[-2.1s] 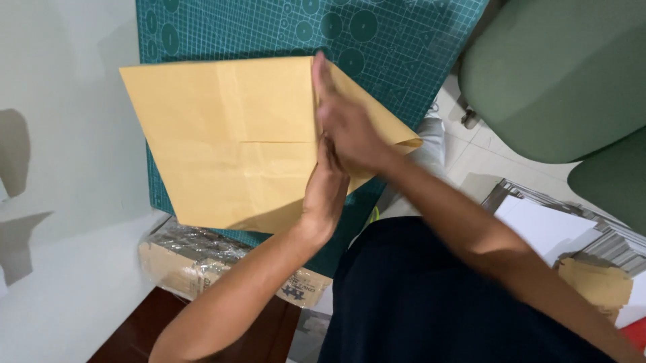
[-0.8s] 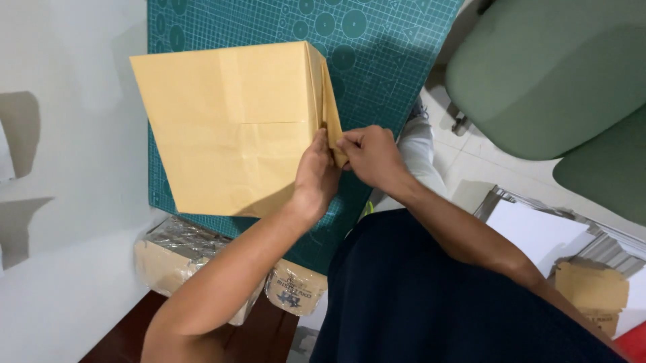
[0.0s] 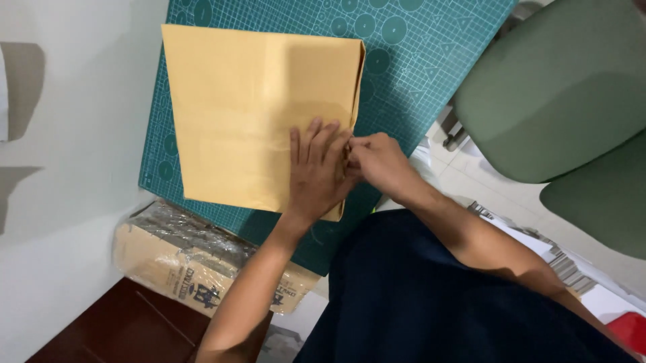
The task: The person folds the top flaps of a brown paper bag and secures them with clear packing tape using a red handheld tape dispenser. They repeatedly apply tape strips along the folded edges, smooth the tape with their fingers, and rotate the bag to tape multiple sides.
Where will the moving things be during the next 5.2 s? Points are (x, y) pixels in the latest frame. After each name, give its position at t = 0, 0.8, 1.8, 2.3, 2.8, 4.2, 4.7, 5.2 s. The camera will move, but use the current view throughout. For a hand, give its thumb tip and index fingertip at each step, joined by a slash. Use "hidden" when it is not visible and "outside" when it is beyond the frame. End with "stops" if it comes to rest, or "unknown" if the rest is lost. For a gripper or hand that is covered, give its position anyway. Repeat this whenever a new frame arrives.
brown paper-wrapped package: (262, 119) (262, 104) (236, 78) (249, 82) (266, 137) hidden (274, 162) (275, 134)
red tape dispenser with tape roll: hidden outside (413, 11) (414, 72) (391, 100) (346, 246) (380, 253) (396, 163)
left hand: (361, 170)/(347, 131) (345, 154)/(358, 127) (329, 132)/(348, 108) (328, 138)/(352, 109) (338, 145)/(349, 112) unknown
right hand: (351, 153)/(342, 157) outside outside/(375, 17) (419, 59)/(395, 42) (399, 85)/(392, 74) (346, 243)/(338, 219) (389, 247)/(379, 222) unknown

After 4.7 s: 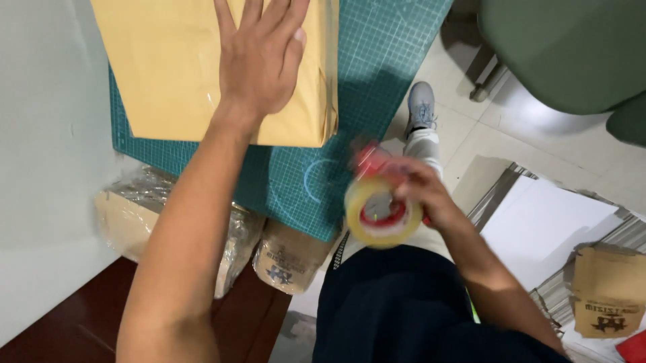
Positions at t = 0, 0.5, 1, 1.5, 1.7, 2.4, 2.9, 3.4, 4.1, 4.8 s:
brown paper-wrapped package: (207, 55) (199, 7) outside outside outside (224, 66) (226, 81) (206, 62) (206, 62) (205, 45)
red tape dispenser with tape roll: (382, 197) (394, 49) outside outside outside outside outside (387, 149) (340, 200) (387, 112)
left hand: (297, 24)/outside (297, 37)/outside (294, 44)/outside outside outside outside outside (332, 61)/(345, 22) (347, 168)/(352, 157) (300, 156)/(302, 132)

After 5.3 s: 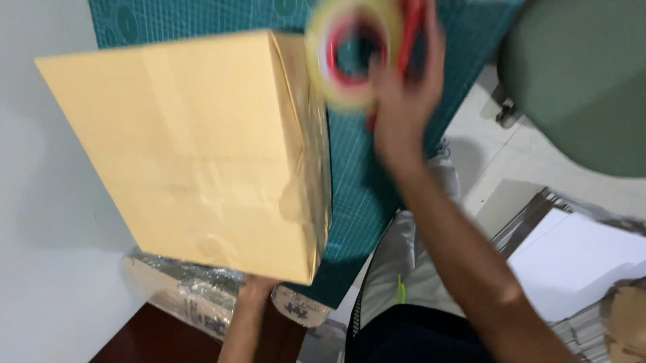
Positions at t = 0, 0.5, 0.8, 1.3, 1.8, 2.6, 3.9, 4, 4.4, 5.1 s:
brown paper-wrapped package: (202, 151) (211, 160) (211, 160) (229, 153) (276, 196) (314, 207) (314, 207) (314, 207) (306, 204) (297, 244)
red tape dispenser with tape roll: (368, 48) (431, 36) (470, 133) outside outside outside (616, 172) (579, 211) (525, 232) (403, 322)
left hand: (314, 350)/(317, 333) (376, 319)/(387, 314) (160, 211)/(101, 198) (220, 303)/(218, 257) (229, 286)/(227, 269) outside (541, 38)/(532, 67) (434, 58)/(415, 81) (399, 117)/(379, 34) (393, 303)/(405, 261)
right hand: (375, 69)/(420, 29) (423, 80)/(486, 9) (467, 168)/(529, 104) (312, 23)/outside (468, 197)/(410, 162) outside (611, 190)/(639, 108) (580, 207)/(563, 147) (512, 232)/(512, 175) (403, 316)/(412, 281)

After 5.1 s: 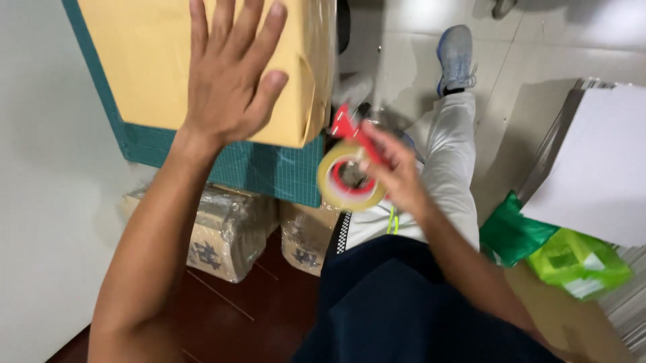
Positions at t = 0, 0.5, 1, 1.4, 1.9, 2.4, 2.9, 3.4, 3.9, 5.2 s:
brown paper-wrapped package: (197, 61) (198, 30) (198, 30) (198, 30) (198, 30) (209, 36) (205, 50) (216, 52) stops
red tape dispenser with tape roll: (353, 161) (333, 237) (337, 220) (409, 173) outside outside outside (368, 143) (326, 220) outside
left hand: (285, 68)/(281, 2) (374, 201)/(393, 178) (329, 164)/(339, 146) (361, 162)/(358, 141) outside outside outside outside (339, 162)/(319, 134) outside
right hand: (360, 165)/(364, 124) (343, 218)/(340, 210) (332, 201)/(328, 188) (420, 214)/(403, 187) outside outside outside (384, 143)/(382, 90) (338, 210)/(337, 167) (467, 53)/outside

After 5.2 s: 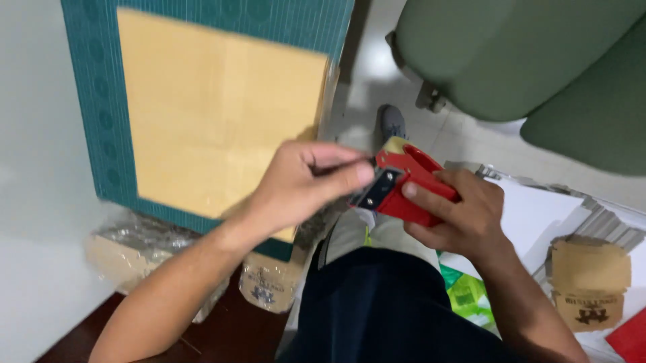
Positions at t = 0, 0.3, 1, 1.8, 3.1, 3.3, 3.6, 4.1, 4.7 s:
brown paper-wrapped package: (224, 121) (224, 121) (223, 136) (228, 145) (228, 145) (228, 145) (220, 136) (223, 161) (254, 158)
red tape dispenser with tape roll: (402, 187) (388, 60) (352, 170) (319, 282) (201, 208) (143, 175) (196, 181) (325, 211) (379, 186)
left hand: (378, 178)/(378, 159) outside/(350, 17) (256, 41)/(277, 1) (309, 241)/(308, 224) (68, 122)/(81, 125) (146, 95)/(156, 102) (179, 110)/(137, 87) (323, 177)/(246, 174) (293, 169)/(233, 170)
right hand: (404, 218)/(408, 189) (395, 89)/(398, 22) (356, 176)/(359, 141) (325, 279)/(310, 257) (227, 242)/(187, 182) (164, 209)/(124, 143) (214, 215)/(184, 156) (349, 240)/(316, 189) (399, 205)/(373, 172)

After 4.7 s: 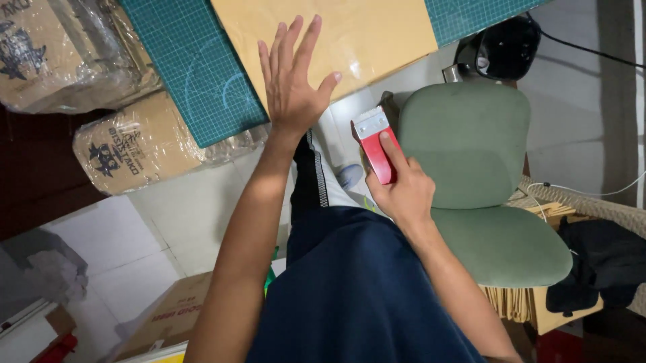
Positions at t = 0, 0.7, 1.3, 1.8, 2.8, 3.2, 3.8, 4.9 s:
brown paper-wrapped package: (328, 35) (321, 31) (312, 15) (312, 15) (314, 2) outside stops
red tape dispenser with tape roll: (376, 148) (368, 130) (390, 151) (331, 68) (380, 124) (371, 120) (373, 159) (339, 125)
left hand: (338, 77)/(317, 21) (356, 100)/(358, 49) (381, 111)/(373, 97) (321, 19)/(320, 36) outside (387, 80)/(388, 84) (354, 126)/(354, 124) unknown
right hand: (373, 172)/(385, 135) (365, 155)/(377, 117) (389, 177)/(396, 141) (328, 104)/(339, 48) (374, 151)/(388, 112) (363, 137)/(371, 114) (370, 185)/(377, 154) (333, 144)/(347, 111)

